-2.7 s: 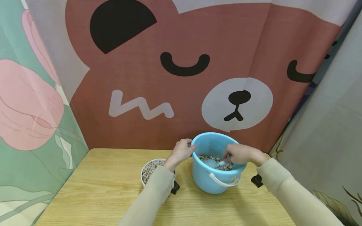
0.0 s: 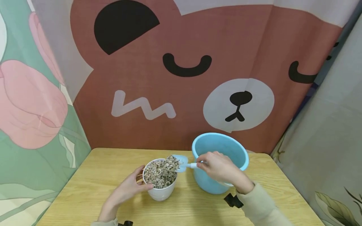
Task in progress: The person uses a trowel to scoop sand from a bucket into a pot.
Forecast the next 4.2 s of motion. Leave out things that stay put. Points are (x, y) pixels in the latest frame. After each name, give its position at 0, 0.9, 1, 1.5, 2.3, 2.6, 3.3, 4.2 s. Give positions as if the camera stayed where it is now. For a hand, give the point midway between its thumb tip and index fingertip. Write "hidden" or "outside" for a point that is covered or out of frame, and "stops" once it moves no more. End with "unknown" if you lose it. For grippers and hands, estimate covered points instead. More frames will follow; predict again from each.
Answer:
light blue plastic trowel: (186, 164) (185, 169) (184, 168) (179, 166) (179, 168) (179, 170) (180, 161) (208, 148)
right hand: (197, 166) (198, 165) (196, 163) (188, 158) (187, 159) (185, 161) (192, 154) (222, 149)

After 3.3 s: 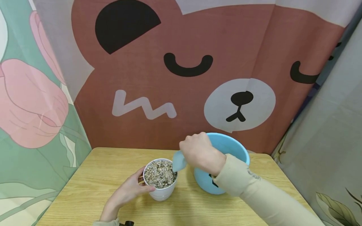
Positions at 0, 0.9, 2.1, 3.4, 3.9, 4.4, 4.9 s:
light blue plastic trowel: (180, 161) (209, 148) (226, 159) (218, 163) (217, 159) (222, 155) (225, 153)
left hand: (152, 176) (153, 176) (191, 143) (199, 145) stops
right hand: (193, 154) (222, 149) (239, 158) (226, 162) (229, 157) (236, 155) (239, 155)

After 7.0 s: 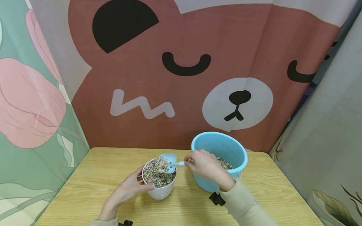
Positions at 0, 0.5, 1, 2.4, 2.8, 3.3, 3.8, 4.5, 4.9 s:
light blue plastic trowel: (174, 164) (170, 167) (168, 166) (165, 165) (165, 164) (169, 160) (181, 150) (220, 138) (224, 148)
right hand: (186, 164) (180, 166) (180, 165) (181, 162) (181, 160) (185, 156) (197, 151) (234, 141) (237, 148)

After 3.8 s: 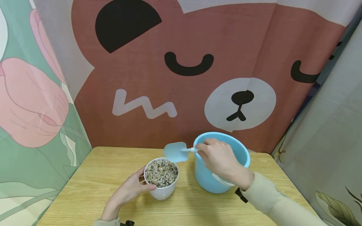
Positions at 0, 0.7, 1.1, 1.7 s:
light blue plastic trowel: (183, 151) (222, 138) (226, 148) (219, 156)
right hand: (199, 151) (237, 141) (239, 149) (231, 154)

